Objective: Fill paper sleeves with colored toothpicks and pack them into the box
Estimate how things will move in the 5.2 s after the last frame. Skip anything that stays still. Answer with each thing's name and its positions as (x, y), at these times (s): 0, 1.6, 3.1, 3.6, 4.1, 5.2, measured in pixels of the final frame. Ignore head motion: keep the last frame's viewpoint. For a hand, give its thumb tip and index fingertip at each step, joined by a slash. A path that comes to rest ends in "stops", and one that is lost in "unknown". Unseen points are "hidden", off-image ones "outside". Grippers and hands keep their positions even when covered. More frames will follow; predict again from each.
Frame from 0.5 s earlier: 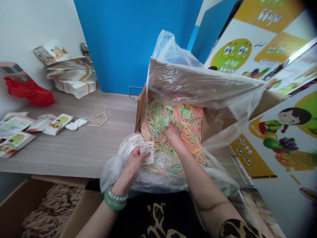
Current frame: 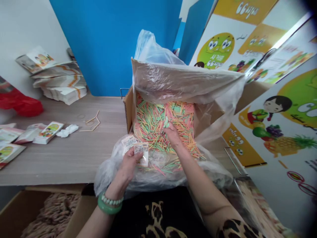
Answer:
small printed sleeve: (142, 157) (148, 157) (150, 162) (151, 160) (152, 158) (161, 148)
bunch of colored toothpicks: (166, 123) (157, 149) (157, 150) (153, 148) (151, 143) hidden
right hand: (163, 129)/(163, 129) (154, 152)/(152, 152) (158, 140)/(159, 143) (155, 141)/(155, 143) (151, 140)/(147, 139) (163, 147)/(165, 147)

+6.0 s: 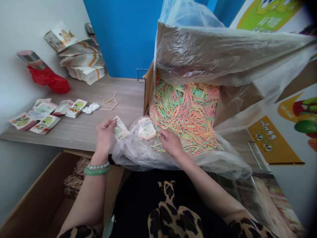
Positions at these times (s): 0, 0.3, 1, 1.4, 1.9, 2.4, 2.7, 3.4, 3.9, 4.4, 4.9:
small printed sleeve: (119, 128) (109, 130) stops
small printed sleeve: hidden hidden (141, 125) (135, 118) (143, 123) (168, 141) (159, 134) (163, 137) (164, 139) stops
bunch of colored toothpicks: hidden hidden hidden hidden (167, 106) (166, 124) (165, 136) (180, 123) (175, 127) stops
left hand: (118, 121)/(118, 123) (107, 123)/(103, 118) (138, 124)/(139, 129) (138, 119)/(135, 123) (150, 127)/(145, 124) (167, 140)/(168, 142) (160, 131)/(160, 132) (167, 137)/(161, 141) (170, 139)/(159, 143) (170, 139)/(161, 143) (165, 141)/(159, 146)
right hand: (161, 136)/(157, 137) (156, 146)/(155, 147) (168, 122)/(166, 125) (159, 116)/(159, 114) (168, 113)/(166, 108) (161, 135)/(160, 135) (161, 139)/(157, 137) (182, 118)/(181, 120) (176, 121)/(175, 123) (174, 125)/(173, 127) (177, 120)/(176, 123)

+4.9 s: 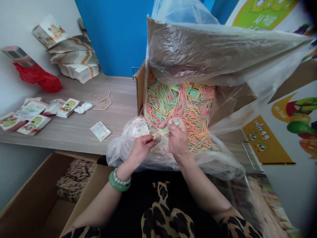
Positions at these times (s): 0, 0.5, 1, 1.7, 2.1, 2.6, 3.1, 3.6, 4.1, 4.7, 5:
small printed sleeve: (156, 141) (157, 141) (156, 141) (159, 136) (165, 125) (157, 128) (107, 128) stops
small printed sleeve: hidden hidden hidden hidden hidden hidden hidden (143, 127) (147, 124) (136, 122) (131, 121)
bunch of colored toothpicks: (166, 129) (165, 131) (163, 130) (161, 125) hidden hidden hidden hidden hidden hidden hidden
left hand: (158, 142)/(152, 147) (159, 141)/(154, 144) (159, 140)/(154, 145) (160, 133)/(159, 138) (166, 121)/(167, 122) (155, 123)/(158, 126) (103, 123)/(104, 127) (105, 122)/(106, 120) (148, 126)/(145, 127) (141, 121)/(140, 121) (138, 121)/(135, 122)
right hand: (168, 122)/(168, 124) (163, 127)/(162, 129) (161, 126)/(161, 129) (156, 126)/(157, 128) (170, 125)/(170, 123) (157, 132)/(159, 134) (155, 139)/(153, 141) (151, 129)/(149, 131) (152, 131)/(149, 132) (163, 109)/(162, 109) (165, 107)/(165, 105)

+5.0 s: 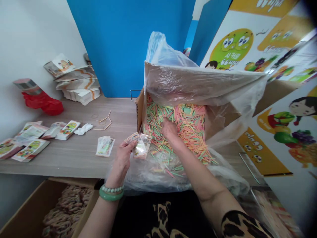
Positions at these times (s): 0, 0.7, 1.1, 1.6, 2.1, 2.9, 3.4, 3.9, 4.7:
small printed sleeve: (132, 141) (166, 164) (154, 157) (168, 159) (177, 160) (174, 162) (172, 161) (165, 162) (177, 163)
bunch of colored toothpicks: (164, 121) (162, 141) (161, 155) (187, 147) (198, 143) (195, 146) (189, 146) (168, 157) (188, 152)
left hand: (139, 141)/(137, 141) (171, 159)/(172, 161) (158, 154)/(155, 151) (175, 154)/(171, 158) (184, 160)/(176, 167) (181, 161)/(174, 166) (178, 161)/(175, 166) (164, 161)/(164, 164) (185, 165)/(177, 169)
right hand: (164, 124)/(163, 122) (157, 157)/(157, 157) (161, 159)/(157, 158) (187, 141)/(186, 143) (200, 137)/(197, 139) (195, 141)/(195, 141) (190, 140)/(191, 141) (171, 157)/(168, 156) (189, 147)/(188, 148)

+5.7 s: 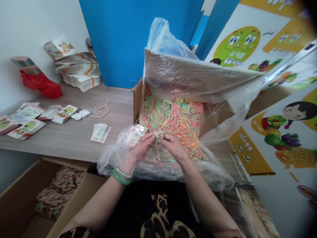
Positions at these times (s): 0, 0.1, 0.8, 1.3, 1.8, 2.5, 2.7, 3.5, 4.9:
small printed sleeve: (158, 138) (158, 138) (105, 132) stops
small printed sleeve: hidden hidden (139, 132) (144, 141) (155, 168) (155, 163) (159, 157) (144, 149) (154, 148)
bunch of colored toothpicks: hidden hidden hidden hidden hidden hidden hidden (165, 131) (162, 142)
left hand: (156, 136)/(159, 138) (157, 137)/(159, 138) (110, 128)/(109, 127) (137, 142)/(137, 136) (151, 171)/(152, 175) (153, 163)/(153, 167) (156, 161)/(157, 165) (144, 146)/(144, 146) (156, 143)/(156, 146)
right hand: (161, 139)/(161, 140) (160, 140)/(162, 144) (140, 136)/(143, 135) (148, 139)/(148, 143) (161, 160)/(159, 159) (164, 142)/(163, 140) (165, 142)/(163, 139) (164, 133)/(162, 133) (156, 143)/(154, 142)

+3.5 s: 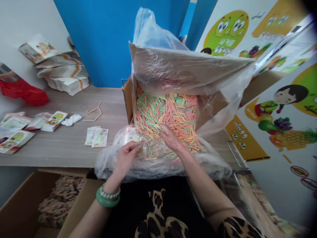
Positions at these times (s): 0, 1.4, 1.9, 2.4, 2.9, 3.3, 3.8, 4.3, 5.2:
small printed sleeve: (142, 149) (152, 147) (160, 145) (144, 143) (145, 147) (147, 148) (151, 150) (151, 150) (150, 153)
bunch of colored toothpicks: (161, 128) (159, 140) (158, 141) (158, 143) (159, 137) (161, 136) (158, 137) (155, 139) (156, 142)
left hand: (141, 146)/(142, 146) (153, 142)/(153, 144) (157, 144)/(161, 139) (148, 141)/(146, 137) (148, 144)/(146, 147) (151, 148)/(142, 153) (156, 149)/(150, 155) stops
right hand: (161, 131)/(158, 131) (153, 142)/(151, 141) (151, 143)/(150, 147) (152, 145)/(151, 142) (158, 133)/(156, 132) (164, 125)/(162, 128) (165, 127)/(162, 130) (161, 128)/(159, 132) (154, 132)/(154, 136)

